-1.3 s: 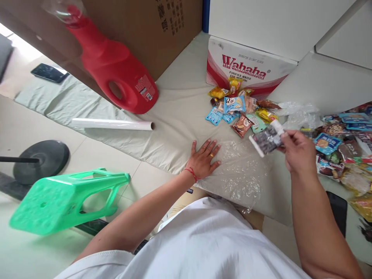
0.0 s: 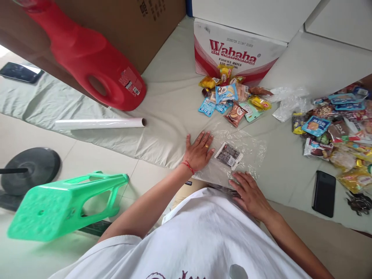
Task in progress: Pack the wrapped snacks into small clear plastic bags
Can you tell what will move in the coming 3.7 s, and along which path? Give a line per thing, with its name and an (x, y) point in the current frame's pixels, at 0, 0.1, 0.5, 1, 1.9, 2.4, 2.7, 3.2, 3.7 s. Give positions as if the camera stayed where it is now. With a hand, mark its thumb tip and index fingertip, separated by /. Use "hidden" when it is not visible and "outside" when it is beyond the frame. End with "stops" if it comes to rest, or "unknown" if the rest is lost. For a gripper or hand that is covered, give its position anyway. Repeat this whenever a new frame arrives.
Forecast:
clear plastic wrap sheet: (239, 153) (240, 156) (238, 152) (239, 148) (230, 144) (231, 149) (236, 153) (247, 156) (256, 159)
right hand: (234, 194)/(228, 183) (238, 190)/(232, 183) (248, 155)/(245, 156) (248, 149)/(247, 152) (230, 126)/(228, 128) (235, 159)/(231, 159) (230, 174)/(232, 175) (230, 175)/(233, 178) (262, 157)/(256, 154)

